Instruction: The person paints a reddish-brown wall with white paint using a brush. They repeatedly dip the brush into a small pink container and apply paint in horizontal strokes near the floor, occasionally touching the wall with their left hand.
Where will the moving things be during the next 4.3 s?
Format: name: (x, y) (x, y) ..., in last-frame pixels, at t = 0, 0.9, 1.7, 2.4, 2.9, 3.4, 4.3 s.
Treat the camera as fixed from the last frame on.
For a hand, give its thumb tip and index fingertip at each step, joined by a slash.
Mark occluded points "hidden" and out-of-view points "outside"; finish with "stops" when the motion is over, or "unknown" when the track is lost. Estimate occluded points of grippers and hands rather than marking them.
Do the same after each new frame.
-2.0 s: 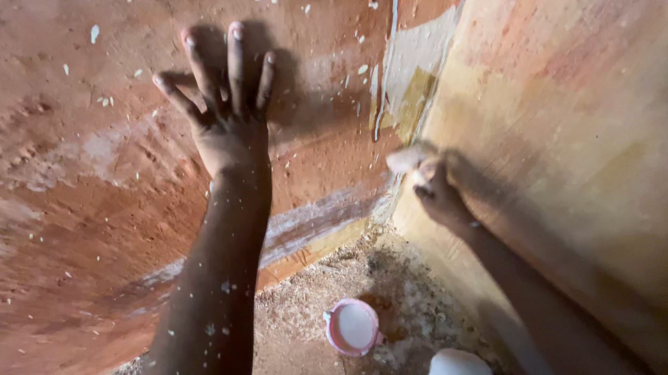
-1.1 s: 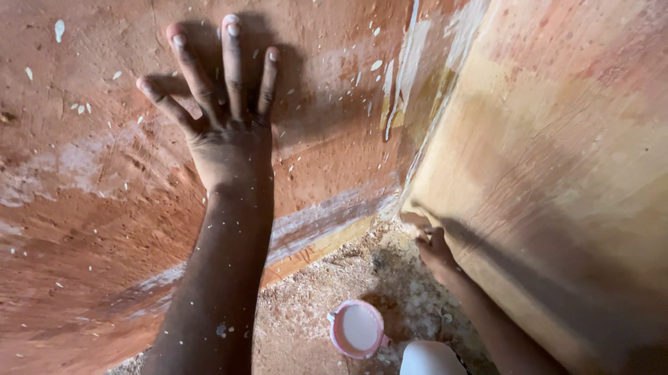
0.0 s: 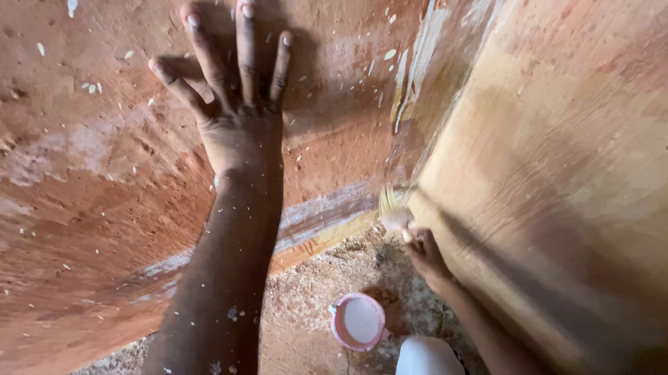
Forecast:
wooden-handled paintbrush: (400, 223) (401, 201) (532, 31) (422, 122) (384, 227) (377, 278) (368, 321)
left hand: (245, 140)/(284, 33) (246, 110)/(286, 31) (234, 126)/(291, 38) (235, 115)/(289, 36) (246, 122)/(286, 39) unknown
right hand: (406, 249)/(413, 239) (408, 221)/(412, 214) (502, 97)/(508, 76) (432, 166)/(443, 150) (386, 245)/(392, 234) (390, 297)/(392, 289) (380, 333)/(373, 313)

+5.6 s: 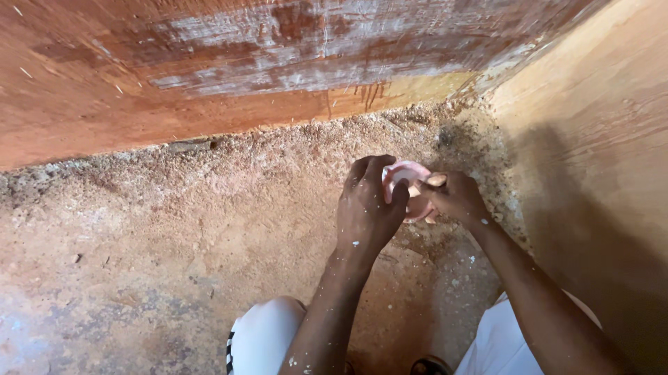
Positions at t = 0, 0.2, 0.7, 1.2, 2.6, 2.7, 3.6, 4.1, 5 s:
wooden-handled paintbrush: (420, 186) (419, 184) (418, 181) (418, 185) (432, 170) (427, 177) (421, 188) (423, 182) (421, 182)
right hand: (418, 188)/(422, 185) (415, 186)/(419, 181) (418, 185)/(421, 176) (412, 184)/(421, 187) (443, 162)/(443, 151) (431, 175)/(430, 164) (422, 198)/(423, 186) (422, 190)/(425, 180) (418, 183)/(430, 175)

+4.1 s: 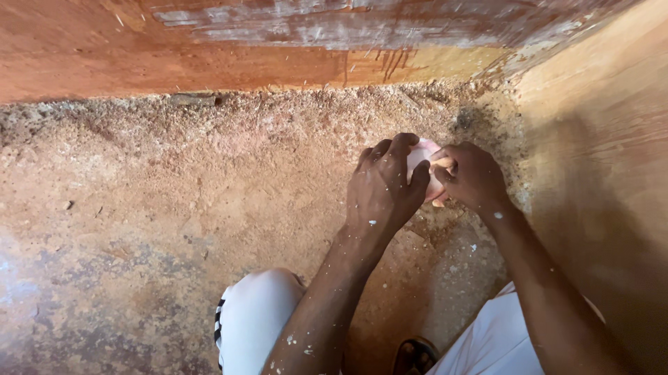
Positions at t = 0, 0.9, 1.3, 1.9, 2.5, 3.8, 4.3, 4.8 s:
wooden-handled paintbrush: (438, 165) (436, 165) (438, 163) (447, 150) (462, 145) (538, 97) (583, 89) outside
right hand: (437, 172)/(440, 163) (434, 165)/(447, 158) (439, 171)/(435, 150) (464, 137)/(467, 131) (489, 124)/(492, 117) (576, 132)/(567, 126) (594, 153)/(576, 116) outside

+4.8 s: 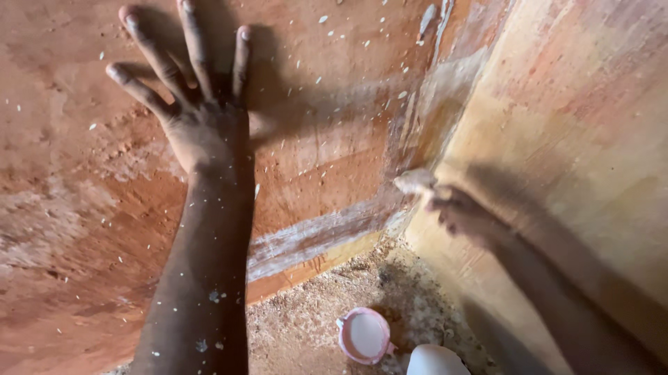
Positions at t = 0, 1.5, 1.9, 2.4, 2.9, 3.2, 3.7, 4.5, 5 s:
wooden-handled paintbrush: (423, 187) (522, 67) (422, 212) (446, 163) (394, 216) (383, 230) (451, 54) (443, 94) (387, 229)
left hand: (206, 109)/(241, 22) (209, 113)/(227, 28) (206, 124)/(230, 42) (239, 143)/(231, 59) (225, 134)/(231, 54) (216, 116)/(235, 40) (215, 121)/(235, 37) (217, 119)/(238, 43) (228, 114)/(238, 44)
right hand: (431, 208)/(431, 192) (518, 101)/(526, 82) (423, 228)/(428, 225) (454, 188)/(454, 179) (398, 235)/(401, 226) (391, 242)/(391, 235) (465, 103)/(463, 78) (443, 142)/(452, 111) (395, 246)/(396, 232)

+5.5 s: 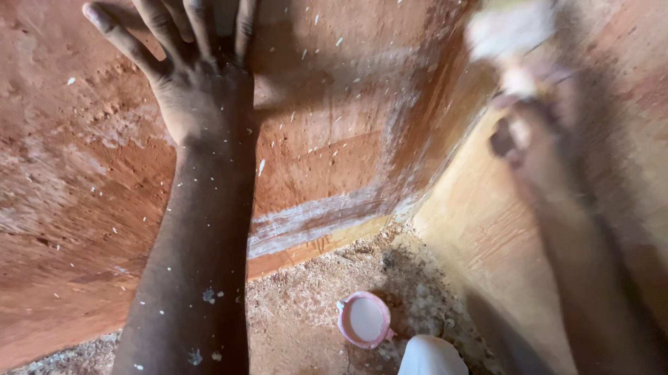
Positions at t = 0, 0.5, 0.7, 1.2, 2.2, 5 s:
wooden-handled paintbrush: (512, 54) (419, 201) (421, 226) (554, 60) (546, 74) (376, 277)
left hand: (238, 86)/outside (224, 80)/outside (215, 70)/outside (243, 103)/outside (240, 110)/outside unknown
right hand: (509, 110)/(526, 88) (424, 222)/(426, 211) (422, 239)/(423, 228) (537, 115)/(548, 93) (514, 127)/(521, 115) (384, 303)/(387, 287)

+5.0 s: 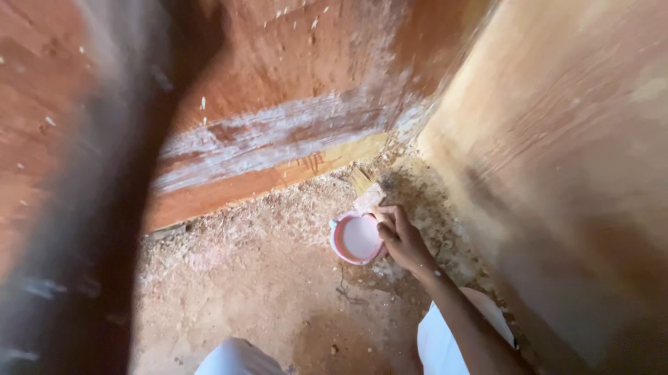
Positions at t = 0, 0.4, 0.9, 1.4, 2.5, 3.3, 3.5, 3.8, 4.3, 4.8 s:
wooden-handled paintbrush: (371, 201) (366, 208) (366, 218) (376, 229) (361, 241) (360, 240) (358, 235) (359, 241) (355, 225) (367, 219)
right hand: (378, 228)/(383, 212) (377, 230)/(381, 213) (383, 233)/(379, 215) (401, 241)/(391, 225) (379, 256)/(365, 243) (375, 255)/(361, 241) (372, 252)/(361, 235) (371, 250)/(359, 241) (372, 230)/(363, 217) (381, 216)/(375, 209)

